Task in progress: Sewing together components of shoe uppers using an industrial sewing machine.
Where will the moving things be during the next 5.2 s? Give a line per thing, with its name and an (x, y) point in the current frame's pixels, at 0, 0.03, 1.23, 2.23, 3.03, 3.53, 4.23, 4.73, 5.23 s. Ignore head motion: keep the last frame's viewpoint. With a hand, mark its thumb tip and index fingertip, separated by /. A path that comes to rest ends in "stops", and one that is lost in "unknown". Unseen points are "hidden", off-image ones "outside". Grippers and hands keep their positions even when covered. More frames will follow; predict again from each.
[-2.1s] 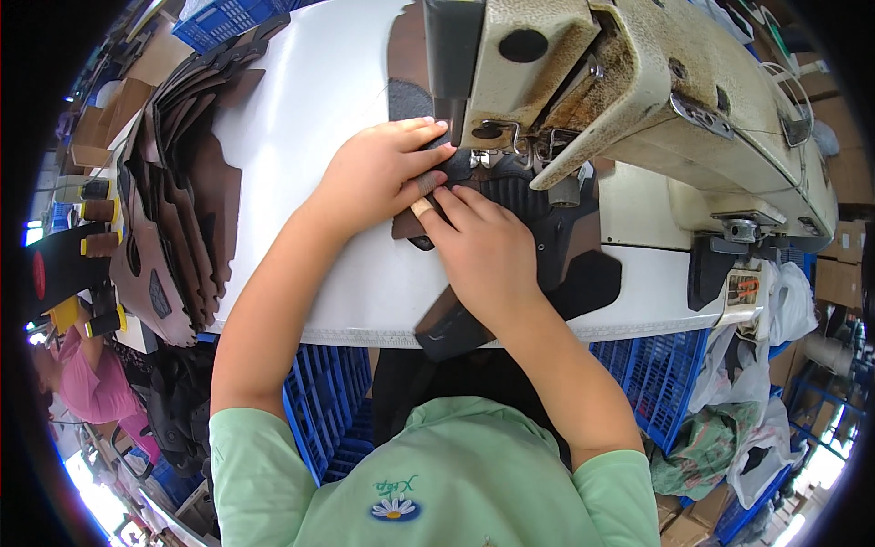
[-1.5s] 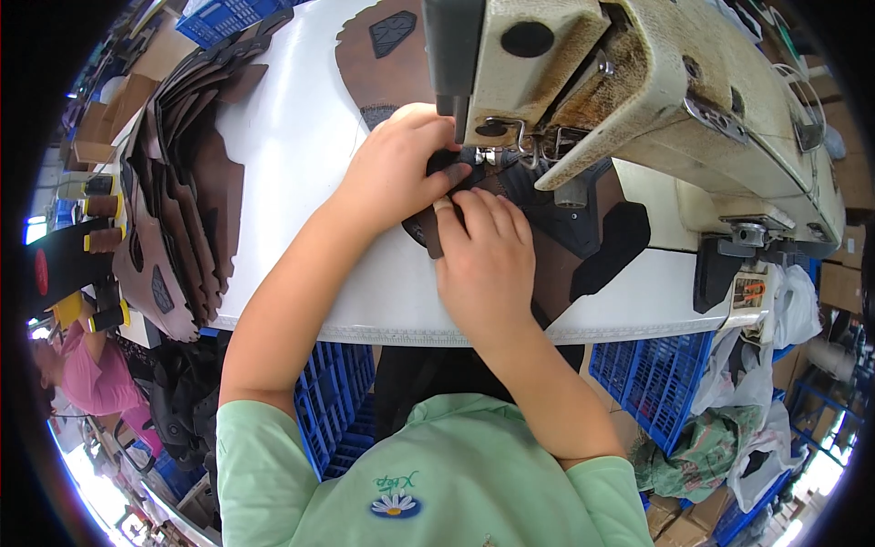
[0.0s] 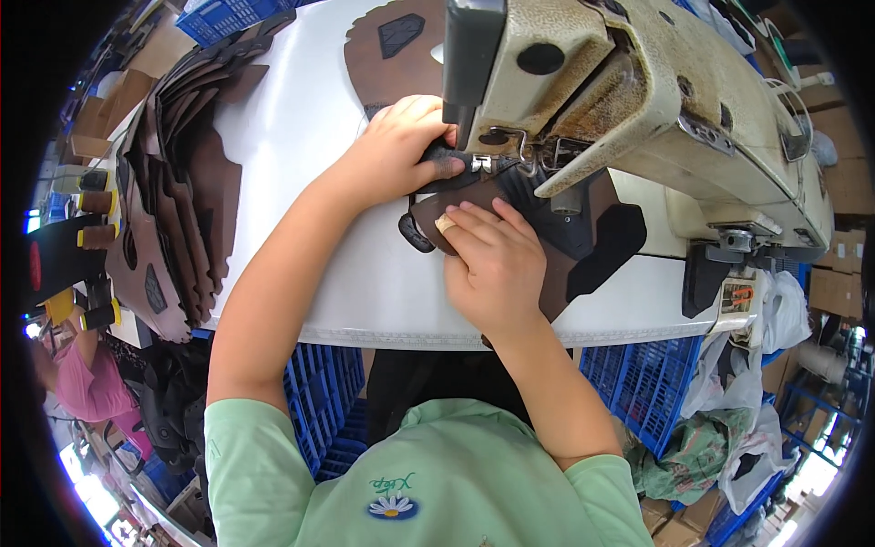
brown and black shoe upper: (492, 186) (492, 185) (462, 157) (398, 121) (404, 157) (402, 145) (405, 140) (401, 143) (397, 140)
left hand: (453, 169)/(443, 145) (453, 168)/(445, 144) (439, 157)/(449, 128) (420, 196)/(456, 163) (442, 220)/(456, 180) (440, 216)/(466, 183) (446, 203)/(469, 171) (445, 209)/(455, 182) (443, 210)/(447, 193)
right hand: (457, 245)/(448, 221) (457, 244)/(448, 220) (462, 216)/(449, 196) (503, 236)/(487, 219) (500, 230)/(492, 197) (517, 218)/(509, 206) (513, 210)/(516, 204) (511, 223)/(507, 211) (507, 225)/(502, 211)

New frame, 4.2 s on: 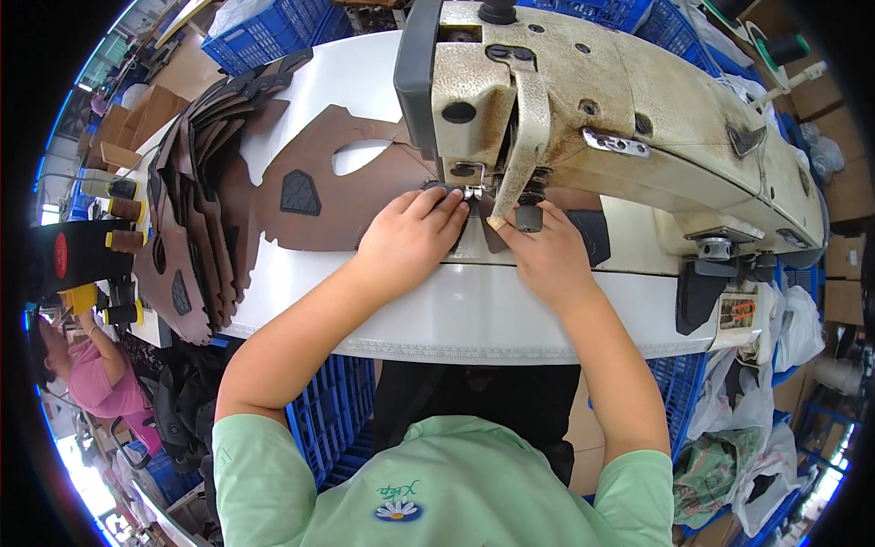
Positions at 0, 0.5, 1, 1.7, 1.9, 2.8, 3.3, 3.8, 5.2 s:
brown and black shoe upper: (407, 178) (404, 181) (400, 178) (407, 182) (409, 181) (407, 173) (399, 164) (398, 158) (397, 156)
left hand: (444, 235)/(464, 206) (443, 240)/(452, 215) (441, 241)/(445, 225) (427, 246)/(447, 219) (423, 252)/(444, 229) (440, 228)/(441, 223) (444, 222)/(446, 215) (447, 214)/(444, 212) (453, 214)/(440, 213)
right hand: (506, 240)/(508, 235) (504, 252)/(500, 241) (499, 254)/(494, 241) (503, 250)/(491, 235) (504, 247)/(494, 235) (508, 231)/(504, 222) (516, 219)/(513, 215) (511, 209)/(511, 208) (490, 203)/(501, 189)

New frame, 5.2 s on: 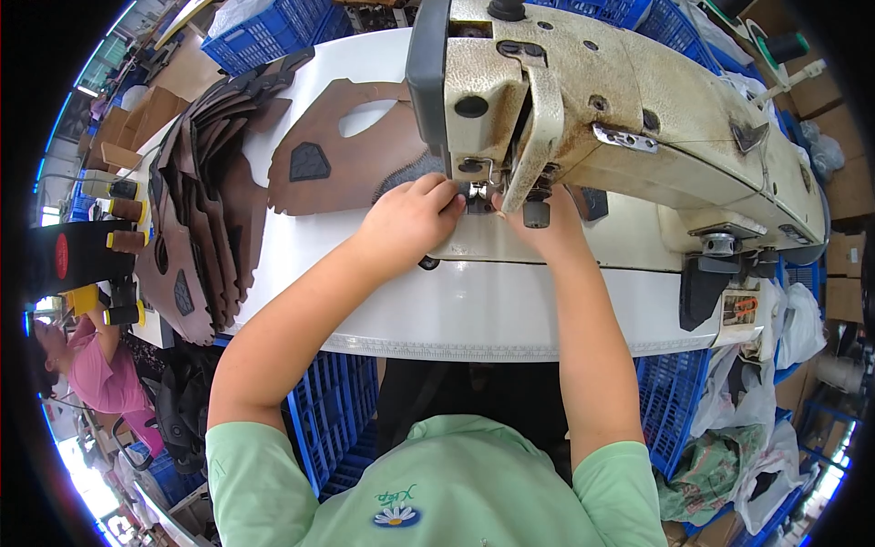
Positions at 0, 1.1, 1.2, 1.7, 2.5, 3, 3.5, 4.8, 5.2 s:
brown and black shoe upper: (402, 155) (365, 142) (368, 141) (358, 150) (362, 153) stops
left hand: (459, 212)/(446, 211) (460, 191)/(467, 170) (460, 194)/(470, 171) (463, 191)/(468, 146) (462, 194)/(461, 142) (457, 182)/(462, 149) (461, 189)/(462, 133) (452, 183)/(456, 161) (456, 175)/(460, 150)
right hand: (495, 201)/(506, 187) (502, 205)/(513, 204) (503, 204)/(515, 195) (501, 202)/(515, 182) (495, 201)/(504, 184) (493, 205)/(507, 185) (508, 201)/(515, 187) (506, 197)/(508, 183) (506, 196)/(506, 180)

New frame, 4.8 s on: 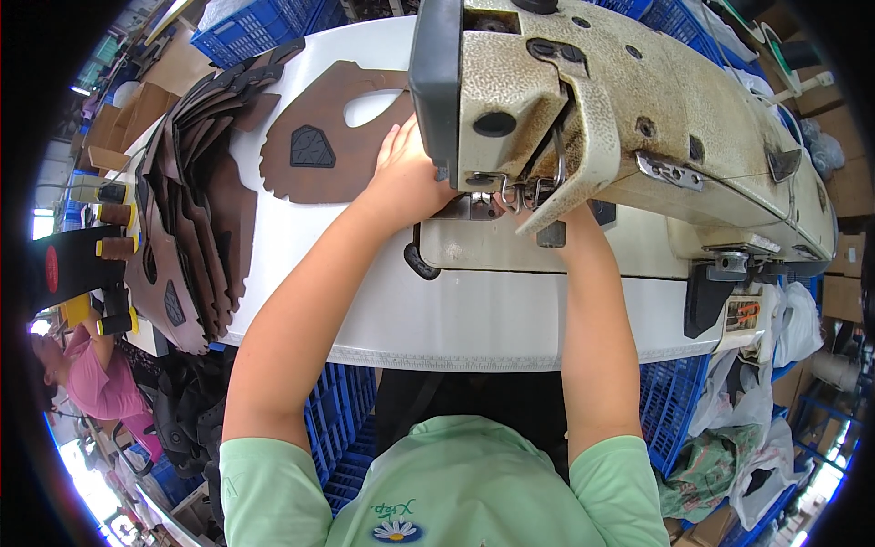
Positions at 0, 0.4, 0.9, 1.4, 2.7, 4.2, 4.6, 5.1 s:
brown and black shoe upper: (357, 148) (362, 143) (342, 150) (350, 144) (339, 165) (329, 125) (322, 126) (340, 117)
orange thread snips: (746, 313) (746, 313) (746, 313) (746, 313) (755, 325) (435, 221) (418, 177) (467, 299)
gray sewing machine handwheel: hidden hidden (835, 253) (811, 227) (828, 251) stops
left hand: (455, 181)/(459, 157) (459, 173)/(463, 145) (445, 187)/(447, 161) (445, 187)/(448, 164) (438, 177)/(439, 158) (378, 178)/(376, 134) (375, 183)/(361, 128) (366, 182)/(371, 130)
right hand: (511, 195)/(513, 180) (511, 195)/(511, 178) (811, 295)/(802, 275) (800, 253)/(797, 250) (765, 313)/(762, 308) (438, 238)/(448, 200) (438, 196)/(443, 172) (484, 306)/(483, 265)

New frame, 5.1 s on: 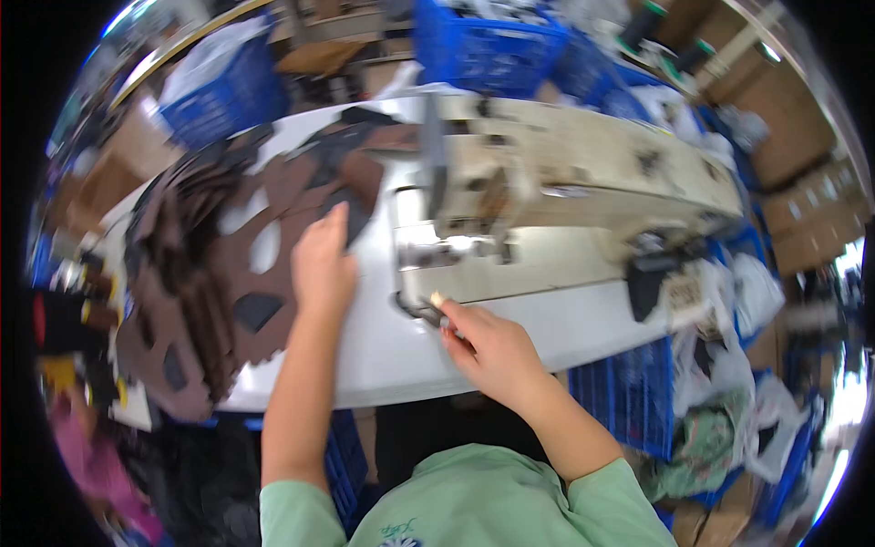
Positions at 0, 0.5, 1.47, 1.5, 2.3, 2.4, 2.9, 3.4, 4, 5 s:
brown and black shoe upper: (309, 200) (263, 241) (257, 249) (257, 248) (195, 174) (202, 202) (494, 478) (511, 405) (476, 395) (443, 383)
orange thread snips: (443, 321) (672, 295) stops
small black fabric panel: hidden hidden hidden hidden (562, 323) (437, 334) (491, 375) (535, 346) (492, 318) (442, 296)
left hand: (336, 255)/(335, 209) (311, 258)/(316, 223) (302, 263)/(307, 232) (302, 262)/(308, 232) (213, 290)/(197, 259) (254, 353)/(220, 308) (479, 516)/outside (445, 355)/(436, 313) (444, 307)/(431, 273) (404, 307)/(401, 270)
right hand: (454, 333)/(446, 300) (668, 296)/(666, 288) (675, 220)/(698, 229) (676, 218)/(699, 229) (566, 363)/(570, 342) (451, 404)/(431, 360) (516, 403)/(518, 383) (542, 361)/(551, 365) (491, 330)/(495, 295) (431, 339)/(440, 298)

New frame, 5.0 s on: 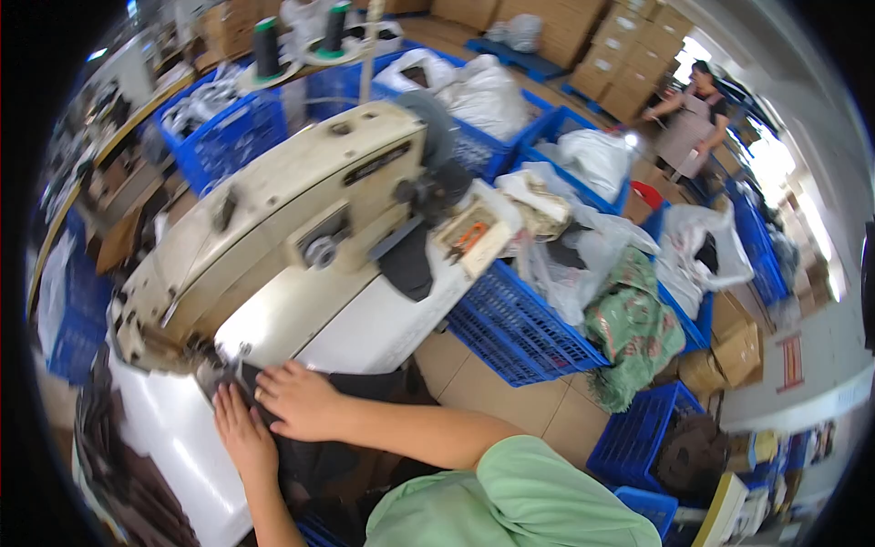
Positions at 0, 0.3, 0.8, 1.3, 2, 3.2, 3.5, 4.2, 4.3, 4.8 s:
brown and black shoe upper: (317, 451) (323, 443) (320, 446) (319, 446) (310, 444) (303, 446) (303, 444) (302, 439) stops
small black fabric panel: (264, 387) (274, 372) (267, 370) (266, 368) (259, 361) (261, 367) (260, 368) (263, 366) (261, 364) (259, 360)
left hand: (251, 410)/(232, 385) (270, 401)/(249, 375) (267, 403)/(249, 376) (269, 403)/(250, 376) (259, 397)/(242, 369) (254, 398)/(238, 369) (253, 398)/(237, 367) (256, 402)/(232, 378) (256, 400)/(231, 374) (252, 391)/(229, 367)
right hand: (279, 424)/(264, 389) (294, 402)/(275, 374) (292, 400)/(272, 374) (293, 402)/(271, 375) (282, 396)/(264, 370) (275, 396)/(260, 370) (274, 395)/(261, 373) (283, 397)/(272, 378) (283, 396)/(271, 377) (277, 389)/(265, 368)

